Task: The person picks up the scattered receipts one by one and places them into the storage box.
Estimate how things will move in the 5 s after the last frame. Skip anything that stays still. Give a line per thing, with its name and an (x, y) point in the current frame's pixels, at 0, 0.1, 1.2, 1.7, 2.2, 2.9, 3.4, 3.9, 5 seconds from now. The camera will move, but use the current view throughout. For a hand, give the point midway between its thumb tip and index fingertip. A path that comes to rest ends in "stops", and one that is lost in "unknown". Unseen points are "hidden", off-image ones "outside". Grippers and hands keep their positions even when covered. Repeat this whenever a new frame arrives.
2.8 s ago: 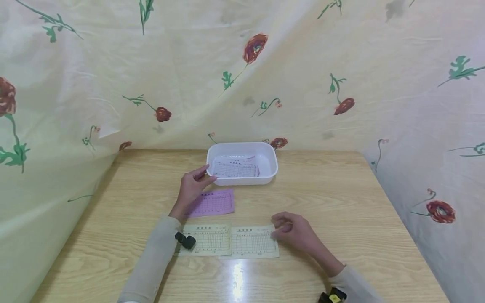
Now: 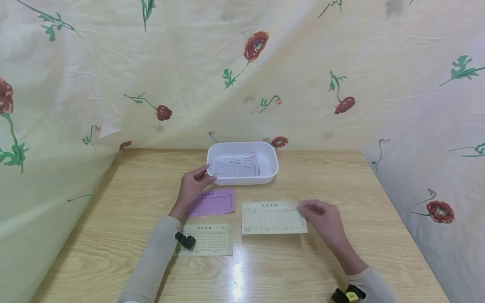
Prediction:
pale yellow receipt: (274, 218) (274, 216) (269, 179) (260, 162) (249, 155) (239, 158) (236, 163) (235, 165) (236, 169)
right hand: (307, 206) (307, 205) (304, 171) (293, 155) (280, 147) (268, 149) (262, 152) (261, 152) (260, 168)

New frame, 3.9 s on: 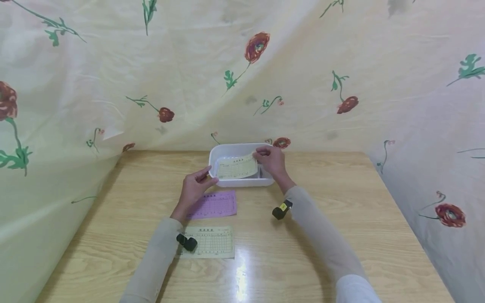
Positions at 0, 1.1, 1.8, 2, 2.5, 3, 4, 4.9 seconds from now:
right hand: (263, 153) (262, 169) (250, 188) (247, 191) (244, 194) (240, 195) (240, 196) (246, 194)

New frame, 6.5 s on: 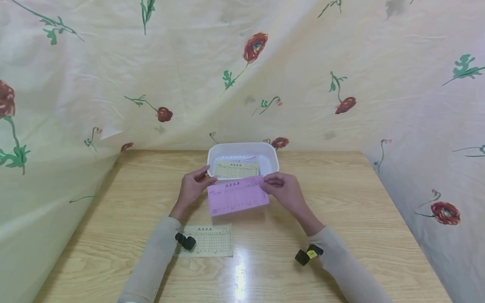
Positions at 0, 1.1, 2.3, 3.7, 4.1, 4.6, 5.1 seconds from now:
purple receipt: (238, 195) (244, 162) (236, 160) (236, 168) stops
right hand: (270, 184) (276, 155) (263, 152) (260, 153) (259, 160) (256, 189) (246, 209)

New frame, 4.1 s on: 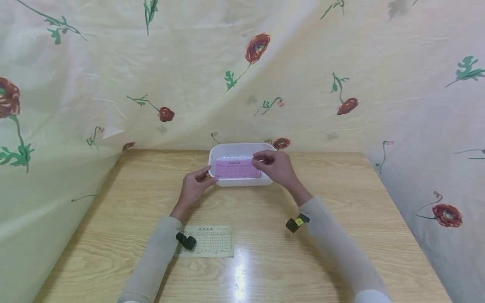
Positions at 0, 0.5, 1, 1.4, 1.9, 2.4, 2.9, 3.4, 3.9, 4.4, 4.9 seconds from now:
pale yellow receipt: (207, 241) (207, 241) (207, 241) (207, 241) (207, 241) (207, 241) (207, 240) (215, 234) (226, 220) (233, 209) (238, 195)
right hand: (261, 161) (257, 189) (247, 209) (242, 219) (239, 227) (238, 230) (238, 232) (244, 222) (257, 207) (267, 198) (272, 185)

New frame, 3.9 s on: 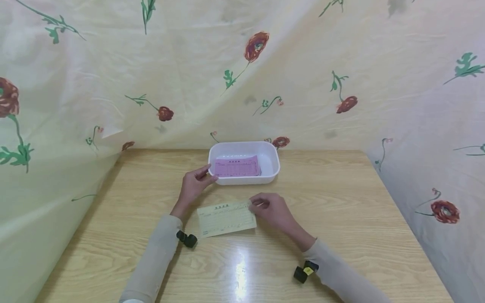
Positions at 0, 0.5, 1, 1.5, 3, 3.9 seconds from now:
pale yellow receipt: (227, 219) (233, 207) (238, 194) (240, 176) (244, 155) (240, 157)
right hand: (257, 206) (267, 197) (272, 184) (275, 168) (277, 148) (268, 149)

